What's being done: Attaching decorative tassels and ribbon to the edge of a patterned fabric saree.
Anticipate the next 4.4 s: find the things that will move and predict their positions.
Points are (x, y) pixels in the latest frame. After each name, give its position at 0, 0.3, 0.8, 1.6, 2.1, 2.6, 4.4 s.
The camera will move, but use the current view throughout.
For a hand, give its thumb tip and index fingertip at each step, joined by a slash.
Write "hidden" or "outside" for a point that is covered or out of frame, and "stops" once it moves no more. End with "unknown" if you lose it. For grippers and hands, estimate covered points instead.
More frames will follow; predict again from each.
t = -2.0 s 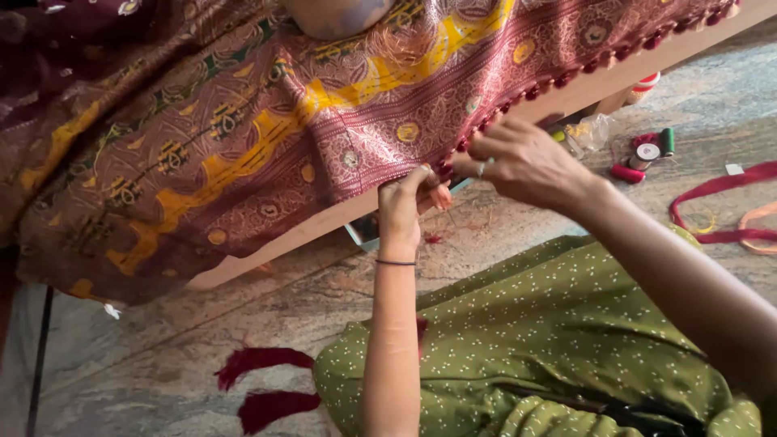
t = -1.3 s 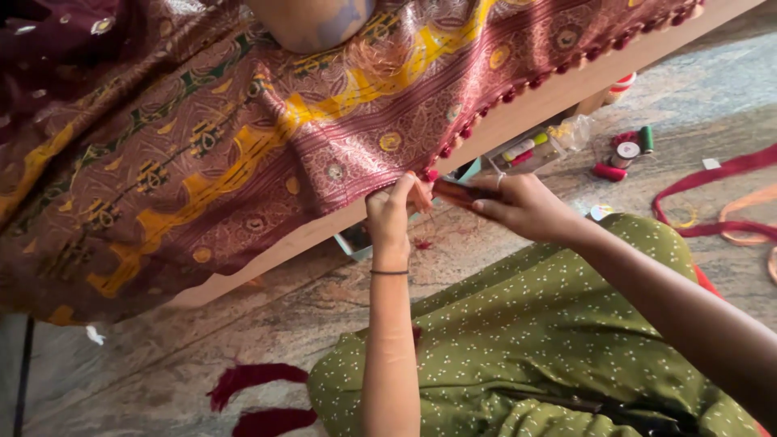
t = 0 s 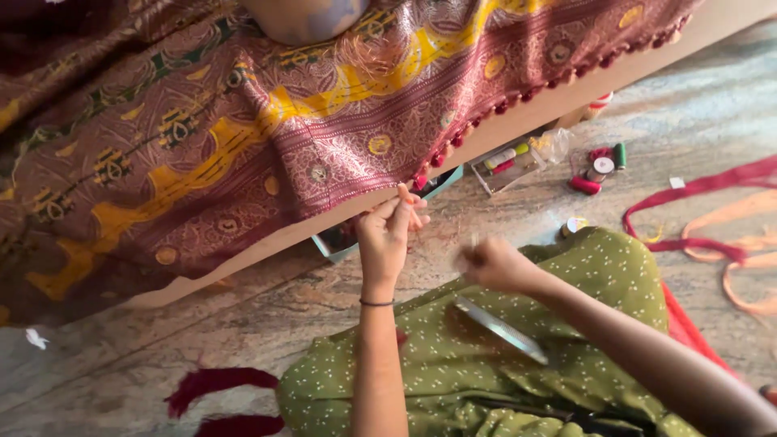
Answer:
peach tassel thread with needle: (412, 208) (405, 200) (411, 195) (420, 184) (414, 185) (407, 184) (403, 190)
left hand: (406, 199)/(419, 198) (414, 206)/(420, 202) (406, 184)/(417, 197) (417, 181)/(427, 189) (413, 182)/(421, 183) (407, 183)/(415, 191) (397, 177)/(407, 184)
right hand: (465, 271)/(469, 271) (408, 184)/(406, 198) (414, 200)/(406, 205) (420, 188)/(408, 193) (446, 205)/(433, 195) (410, 59)/(409, 55) (651, 421)/outside

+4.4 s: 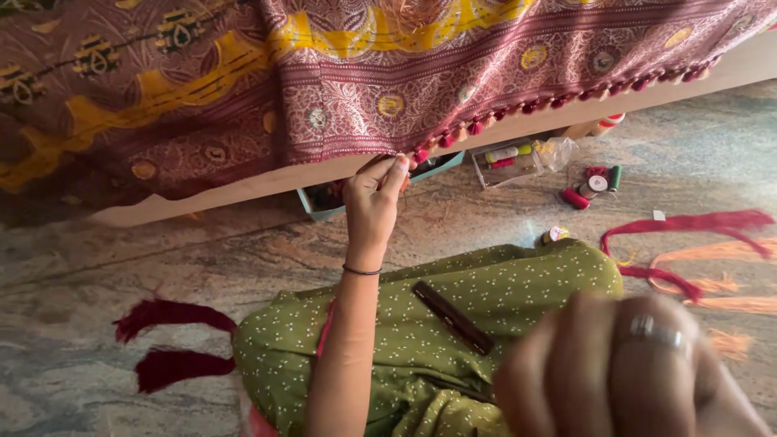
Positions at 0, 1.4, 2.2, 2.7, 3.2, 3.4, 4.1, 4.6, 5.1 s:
left hand: (402, 157)/(411, 168) (408, 158)/(415, 169) (409, 153)/(417, 164) (415, 161)/(425, 171) (415, 164)/(423, 183) (417, 163)/(423, 170) (410, 173)/(407, 172) (404, 168)/(414, 170) (404, 167)/(409, 169)

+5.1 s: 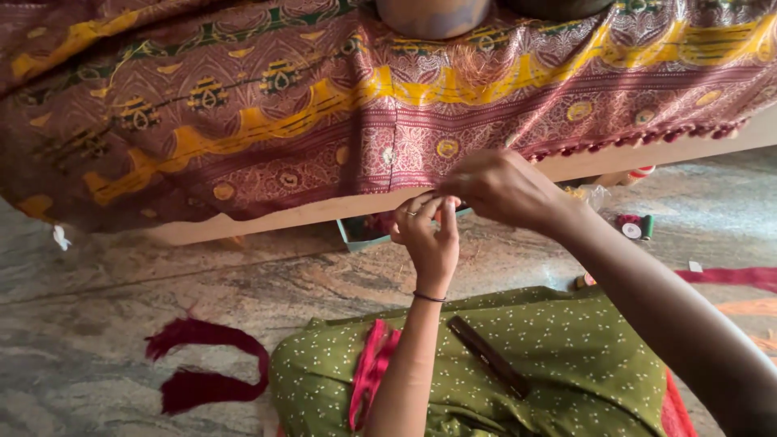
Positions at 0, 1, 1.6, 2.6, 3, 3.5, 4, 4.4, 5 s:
left hand: (450, 202)/(454, 204) (455, 205)/(459, 208) (453, 200)/(451, 197) (463, 207)/(456, 206) (452, 200)/(454, 215) (454, 201)/(454, 204) (457, 199)/(455, 215) (459, 212)/(450, 208) (446, 192)/(448, 187)
right hand: (455, 194)/(443, 191) (478, 211)/(476, 202) (435, 182)/(433, 180) (470, 210)/(460, 199) (476, 213)/(475, 195) (464, 209)/(457, 203) (465, 198)/(457, 200) (463, 195)/(459, 197) (474, 184)/(465, 186)

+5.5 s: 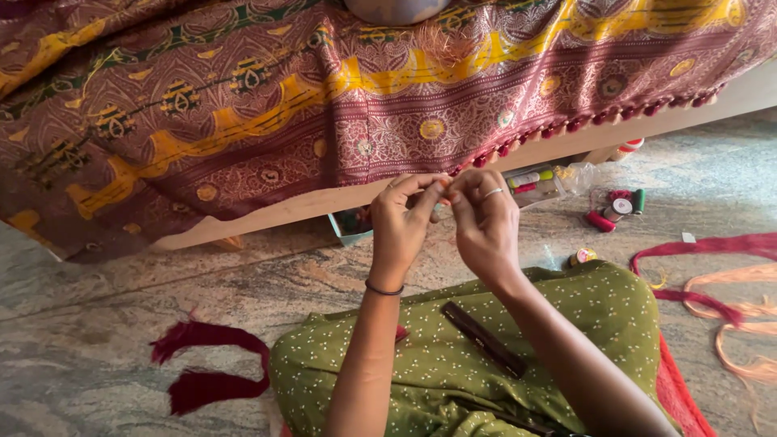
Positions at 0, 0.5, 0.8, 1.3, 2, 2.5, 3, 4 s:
left hand: (441, 184)/(444, 179) (450, 185)/(444, 182) (441, 186)/(444, 191) (433, 183)/(438, 186) (428, 183)/(425, 185) (450, 189)/(452, 189) (433, 184)/(429, 181) (424, 175)/(420, 183)
right hand: (455, 192)/(456, 189) (457, 190)/(456, 176) (457, 191)/(458, 183) (465, 188)/(460, 185) (465, 191)/(461, 189) (465, 191)/(463, 192) (454, 179)/(452, 170) (470, 180)/(466, 181)

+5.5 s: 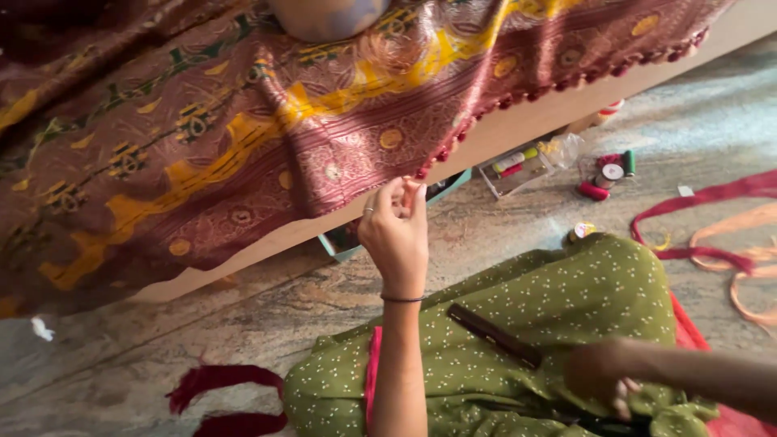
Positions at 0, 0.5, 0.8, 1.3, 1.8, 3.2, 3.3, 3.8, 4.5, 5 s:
large black-handled scissors: (568, 414) (564, 411) (565, 349) (515, 261) (510, 255) (545, 190) (544, 190) (518, 187) (523, 192) (557, 355)
peach tassel thread with needle: (410, 191) (426, 195) (417, 194) (404, 197) (398, 198) (415, 204) (415, 204) (413, 205) (417, 204) (402, 218)
left hand: (420, 188)/(403, 183) (407, 187)/(410, 189) (390, 190)/(395, 195) (387, 195)/(392, 192) (387, 193)/(391, 196) (409, 200)/(421, 199) (408, 201)/(421, 195) (408, 203)/(421, 214) (409, 198)/(419, 214) (398, 217)/(413, 224)
right hand: (566, 395)/(561, 388) outside/(621, 430) (607, 374)/(600, 375) (542, 294)/(531, 290) (534, 287)/(541, 291) (575, 234)/(585, 198) (570, 235)/(572, 192) (543, 225)/(537, 186) (554, 234)/(573, 200) (604, 376)/(601, 365)

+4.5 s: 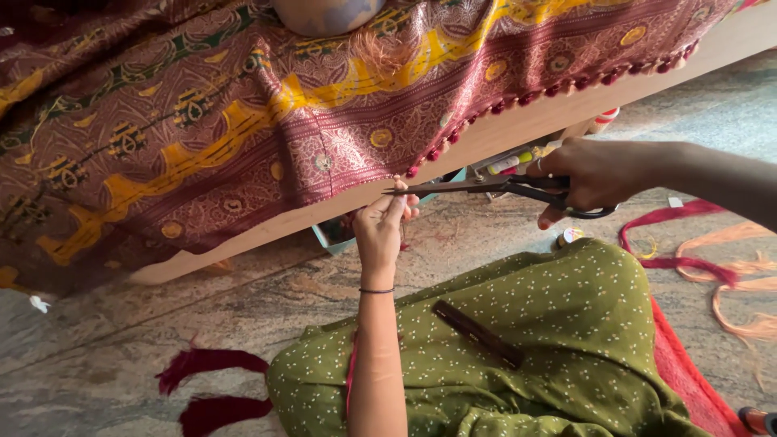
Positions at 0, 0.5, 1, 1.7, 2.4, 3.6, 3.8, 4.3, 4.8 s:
large black-handled scissors: (500, 186) (537, 351) (513, 371) stops
peach tassel thread with needle: (404, 198) (390, 211) (424, 246) (516, 276) hidden (483, 269) stops
left hand: (400, 194)/(409, 210) (390, 212)/(404, 220) (410, 227)/(420, 226) (384, 205)/(384, 204) (390, 182)/(396, 182) (364, 177)/(374, 173) (383, 177)/(392, 173) (389, 179)/(394, 175) (367, 187)/(376, 182)
right hand: (537, 232)/(557, 201) (585, 375)/(583, 365) (447, 277)/(449, 251) (540, 303)/(550, 313) (456, 253)/(464, 248) (440, 151)/(430, 152) (451, 139)/(440, 143) (446, 146)/(440, 148) (425, 183)/(429, 174)

